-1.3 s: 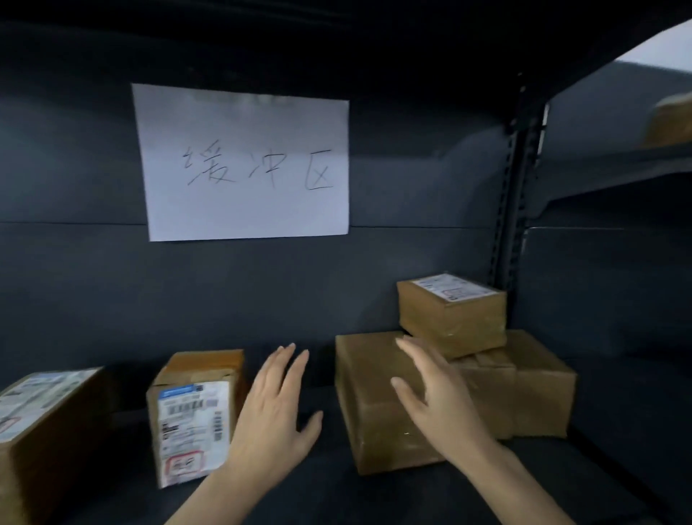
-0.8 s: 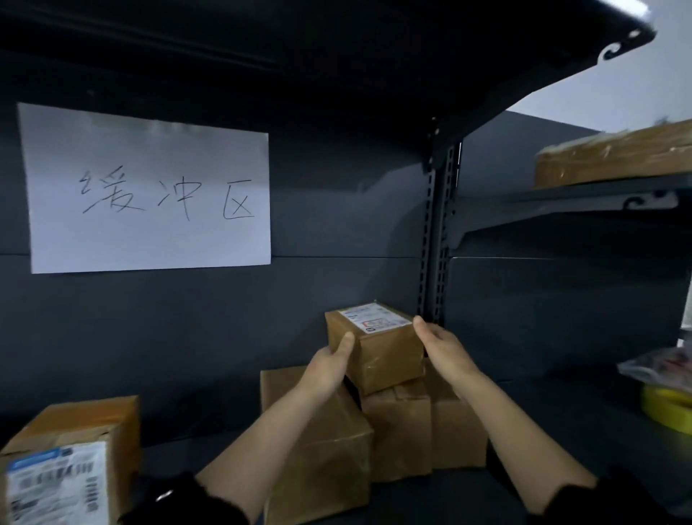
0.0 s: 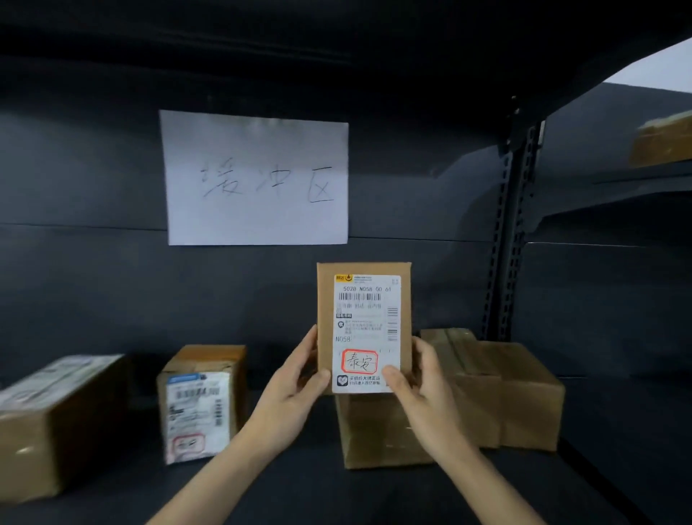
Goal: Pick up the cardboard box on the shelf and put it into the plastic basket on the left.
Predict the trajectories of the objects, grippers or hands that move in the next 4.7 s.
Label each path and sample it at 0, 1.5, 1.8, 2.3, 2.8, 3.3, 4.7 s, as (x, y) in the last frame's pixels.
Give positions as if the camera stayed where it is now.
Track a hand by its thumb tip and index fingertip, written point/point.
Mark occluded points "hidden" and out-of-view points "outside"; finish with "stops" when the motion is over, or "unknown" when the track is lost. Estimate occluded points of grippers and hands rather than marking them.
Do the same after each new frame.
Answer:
small cardboard box with yellow-logo label: (364, 328) (277, 387) (274, 399) (232, 409) outside hidden hidden
small cardboard box with blue-logo label: (202, 403) (205, 394) (192, 407) (113, 440) outside hidden hidden
left hand: (330, 370)/(322, 321) (186, 458)/(176, 396) (169, 474)/(169, 410) outside/(96, 457) outside unknown
right hand: (380, 367)/(397, 336) (289, 423)/(300, 399) (287, 431)/(291, 409) (248, 458)/(258, 409) outside/(43, 484) unknown

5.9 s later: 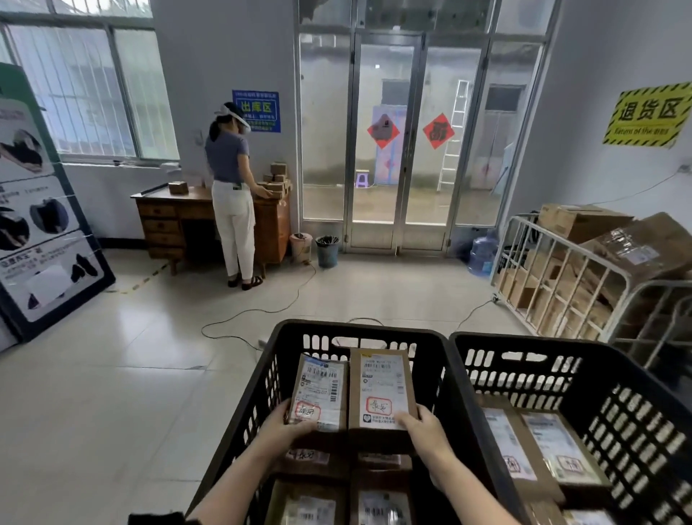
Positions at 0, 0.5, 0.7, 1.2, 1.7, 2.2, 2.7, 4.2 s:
left hand: (315, 433)/(303, 407) (316, 410)/(309, 391) (315, 405)/(295, 384) (333, 407)/(327, 379) (334, 409)/(329, 376) (357, 450)/(340, 399) outside/(431, 477) unknown
right hand: (394, 414)/(396, 407) (396, 408)/(395, 408) (397, 406)/(405, 398) (365, 408)/(371, 385) (374, 410)/(377, 380) (413, 465)/(417, 413) outside/(566, 508) unknown

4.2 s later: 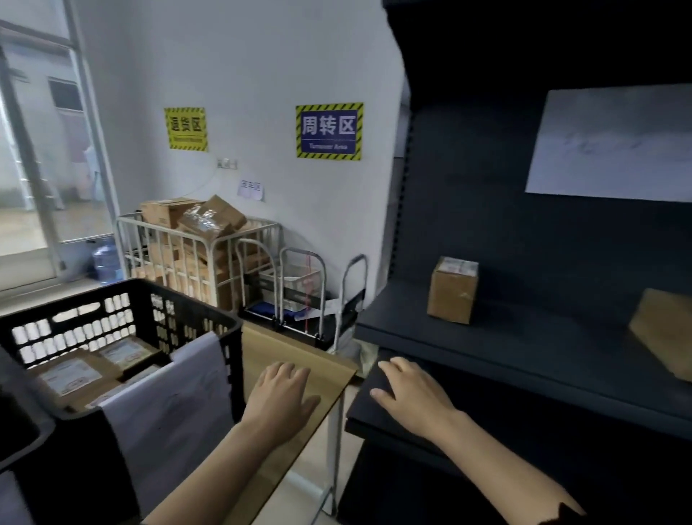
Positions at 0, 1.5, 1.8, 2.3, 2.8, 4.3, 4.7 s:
large taped cardboard box with scribbled label: (665, 330) outside outside outside (642, 305) (613, 297) (613, 297)
left hand: (322, 390)/(311, 362) outside (672, 321)/(645, 313) (609, 286)/(609, 300) (556, 304)/(567, 306) (600, 336)/(574, 301) outside/(682, 333)
right hand: (370, 384)/(377, 362) outside outside (687, 310)/outside (629, 312)/(616, 285) (669, 360)/(676, 329) outside

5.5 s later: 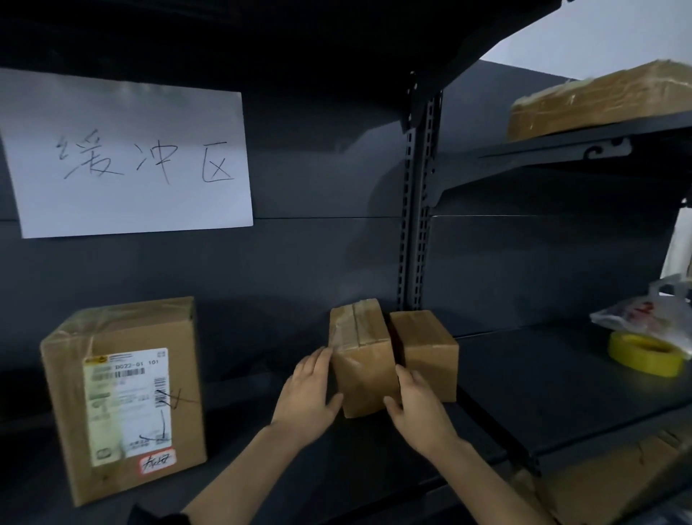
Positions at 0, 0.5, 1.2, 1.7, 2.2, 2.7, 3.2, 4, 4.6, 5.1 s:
medium cardboard box marked 2714: (363, 357) (314, 376) (314, 385) (308, 394) (320, 395) (320, 406) (310, 377) (295, 379) (270, 365) (254, 364)
left hand: (343, 386)/(329, 335) (291, 399)/(265, 372) (275, 380)/(277, 367) (263, 413)/(270, 405) (278, 424)/(291, 399) (274, 405)/(279, 403) (278, 437)/(284, 393) (238, 462)/(234, 408) (84, 490)/(26, 444) (114, 476)/(91, 415)
right hand: (384, 389)/(390, 357) (347, 369)/(355, 344) (340, 380)/(338, 366) (294, 392)/(293, 355) (305, 391)/(311, 352) (349, 391)/(356, 382) (340, 430)/(337, 392) (313, 439)/(326, 396) (277, 427)/(289, 373) (259, 421)/(271, 370)

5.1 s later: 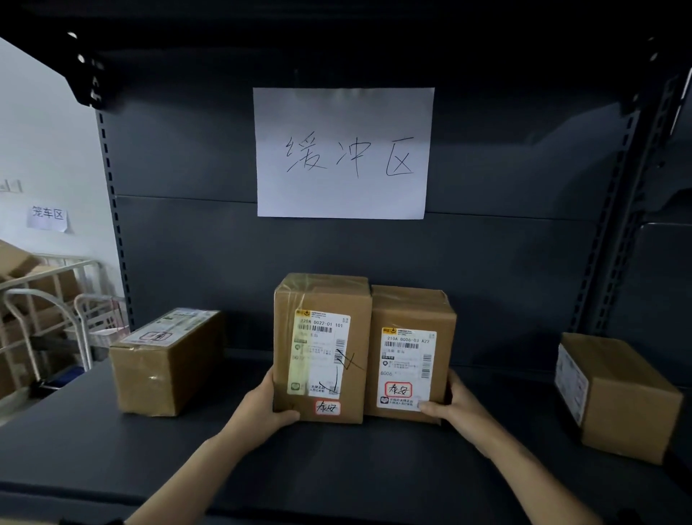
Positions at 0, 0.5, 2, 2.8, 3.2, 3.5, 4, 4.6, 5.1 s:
medium cardboard box marked 2714: (409, 353) (431, 365) outside hidden hidden hidden hidden hidden hidden
right hand: (415, 408)/(426, 363) (443, 397)/(446, 368) outside unknown

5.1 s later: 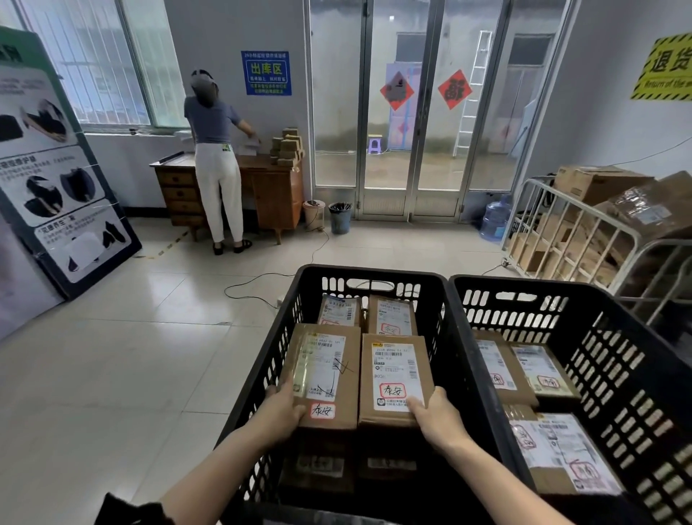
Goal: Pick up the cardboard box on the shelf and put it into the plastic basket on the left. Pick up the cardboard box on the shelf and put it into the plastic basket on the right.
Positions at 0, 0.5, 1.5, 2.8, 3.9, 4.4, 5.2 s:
large taped cardboard box with scribbled label: (322, 379) (323, 378) (320, 381) (292, 492) hidden hidden hidden
medium cardboard box marked 2714: (396, 382) (400, 381) (403, 386) (414, 505) hidden hidden hidden
left hand: (302, 403)/(295, 365) (325, 424)/(312, 360) (328, 429)/(316, 363) outside unknown
right hand: (411, 394)/(423, 394) (393, 404)/(399, 370) (392, 419)/(402, 370) outside unknown

